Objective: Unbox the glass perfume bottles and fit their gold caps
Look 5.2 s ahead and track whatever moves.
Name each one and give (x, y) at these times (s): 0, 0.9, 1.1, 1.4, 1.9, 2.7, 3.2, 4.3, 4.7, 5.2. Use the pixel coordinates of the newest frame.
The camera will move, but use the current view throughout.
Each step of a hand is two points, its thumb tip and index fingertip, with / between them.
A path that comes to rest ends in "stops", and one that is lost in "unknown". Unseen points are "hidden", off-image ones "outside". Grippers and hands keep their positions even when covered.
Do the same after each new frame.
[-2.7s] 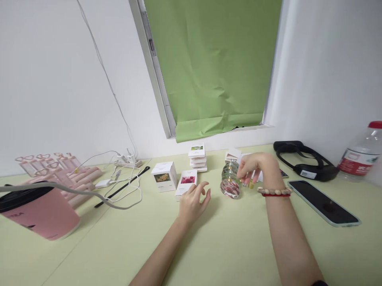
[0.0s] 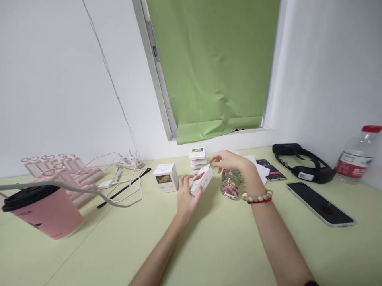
white box with pink flower picture: (202, 180) (203, 179) (206, 184) (205, 184) (204, 184) (201, 184) (202, 183) (201, 183) (215, 185) (211, 188)
left hand: (198, 186)/(195, 178) (202, 191)/(199, 180) (206, 193)/(203, 184) (205, 192)/(202, 184) (205, 193)/(201, 184) (203, 193)/(198, 186) (203, 193)/(199, 186) (201, 191)/(193, 182) (205, 199)/(203, 180) (206, 194)/(201, 177)
right hand: (213, 167)/(209, 165) (242, 184)/(242, 180) (246, 200)/(245, 191) (239, 196)/(242, 190) (246, 191)/(243, 190) (239, 190)/(241, 191) (247, 178)/(244, 178) (250, 171)/(248, 172) (242, 180)/(237, 171) (229, 194)/(224, 199)

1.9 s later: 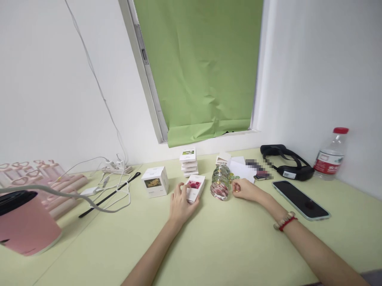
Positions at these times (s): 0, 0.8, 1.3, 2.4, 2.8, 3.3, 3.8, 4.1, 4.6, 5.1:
white box with pink flower picture: (194, 188) (192, 188) (192, 187) (192, 186) (204, 188) (201, 192) (203, 193) (202, 190) (189, 184) (211, 194)
white paper card: hidden hidden hidden (235, 168) (235, 168) (235, 168) (235, 168) (235, 168) (239, 156) (237, 163)
left hand: (196, 197)/(191, 188) (193, 197)/(189, 189) (193, 196)/(189, 189) (192, 194)/(184, 186) (195, 202)/(192, 184) (196, 198)/(191, 180) (202, 199)/(196, 182) (192, 195)/(191, 179) (193, 194)/(177, 176) (204, 206)/(199, 183)
right hand: (236, 192)/(233, 192) (229, 192)/(231, 193) (236, 180)/(233, 180) (239, 173)/(237, 173) (230, 181)/(225, 173) (217, 197)/(213, 202) (211, 202)/(208, 194) (222, 183)/(220, 185) (247, 166)/(246, 168) (241, 170)/(234, 170)

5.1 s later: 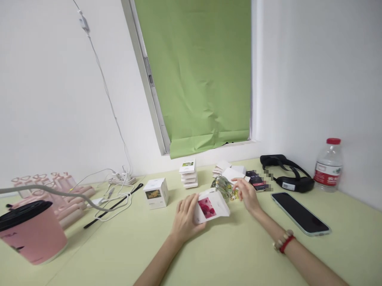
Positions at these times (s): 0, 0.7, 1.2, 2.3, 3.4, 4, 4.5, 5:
white box with pink flower picture: (209, 207) (204, 165) (185, 156) (187, 162) stops
white box with yellow flower picture: (156, 194) (156, 194) (156, 194) (156, 194) (155, 194) (169, 198) (177, 199) (179, 198)
left hand: (202, 218)/(197, 194) (184, 205)/(179, 191) (183, 208)/(186, 201) (192, 207)/(193, 206) (164, 193)/(148, 186) (177, 204)/(168, 188) (184, 202)/(173, 185) (184, 204)/(172, 183)
right hand: (237, 181)/(232, 181) (216, 164)/(215, 165) (197, 156)/(196, 157) (192, 162)/(197, 160) (190, 153)/(189, 151) (172, 201)/(169, 197) (178, 197)/(178, 191) (179, 199)/(180, 193)

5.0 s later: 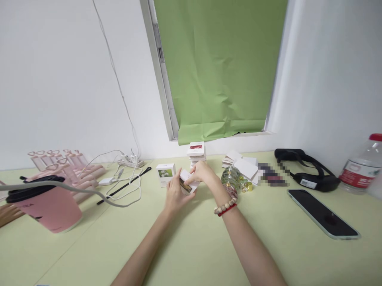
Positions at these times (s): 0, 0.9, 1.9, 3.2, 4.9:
left hand: (193, 190)/(181, 169) (195, 189)/(178, 177) (194, 190)/(179, 176) (190, 188)/(176, 171) (188, 185)/(172, 171)
right hand: (189, 185)/(191, 179) (190, 185)/(185, 184) (190, 182)/(189, 178) (186, 178)/(183, 176) unknown

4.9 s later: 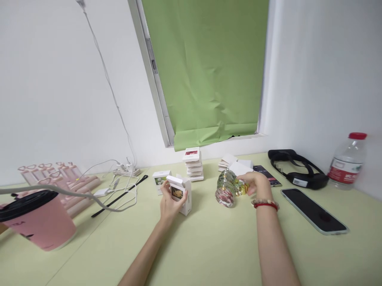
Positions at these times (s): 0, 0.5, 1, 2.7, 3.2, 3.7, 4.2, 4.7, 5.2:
white box with yellow flower picture: (180, 195) (184, 194) (182, 191) (189, 191) (173, 186) (179, 185) (188, 189) (192, 191) (186, 192)
left hand: (185, 191)/(168, 179) (190, 203)/(178, 183) (189, 199)/(176, 182) (184, 197)/(182, 181) (179, 191)/(165, 178) (181, 192)/(172, 178) (182, 197)/(182, 181) (186, 198)/(187, 181) (188, 200)/(181, 182)

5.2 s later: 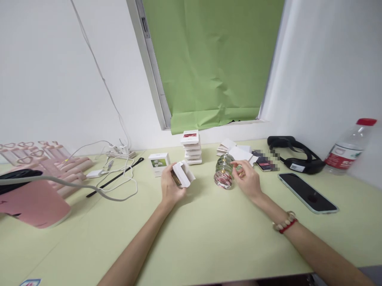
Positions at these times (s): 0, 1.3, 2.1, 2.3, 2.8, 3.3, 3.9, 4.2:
white box with yellow flower picture: (182, 175) (200, 190) (206, 192) (206, 191) (197, 187) (196, 186) (186, 176) (183, 173)
left hand: (184, 183)/(177, 165) (207, 196)/(209, 189) (221, 204)/(217, 187) (220, 205)/(217, 185) (205, 193)/(208, 180) (206, 192)/(208, 178) (195, 181)/(190, 166) (192, 177)/(177, 163)
right hand: (235, 170)/(231, 165) (209, 198)/(205, 192) (215, 189)/(208, 185) (214, 191)/(207, 183) (214, 187)/(211, 186) (217, 181)/(212, 177) (217, 182)/(214, 178) (216, 184)/(213, 182)

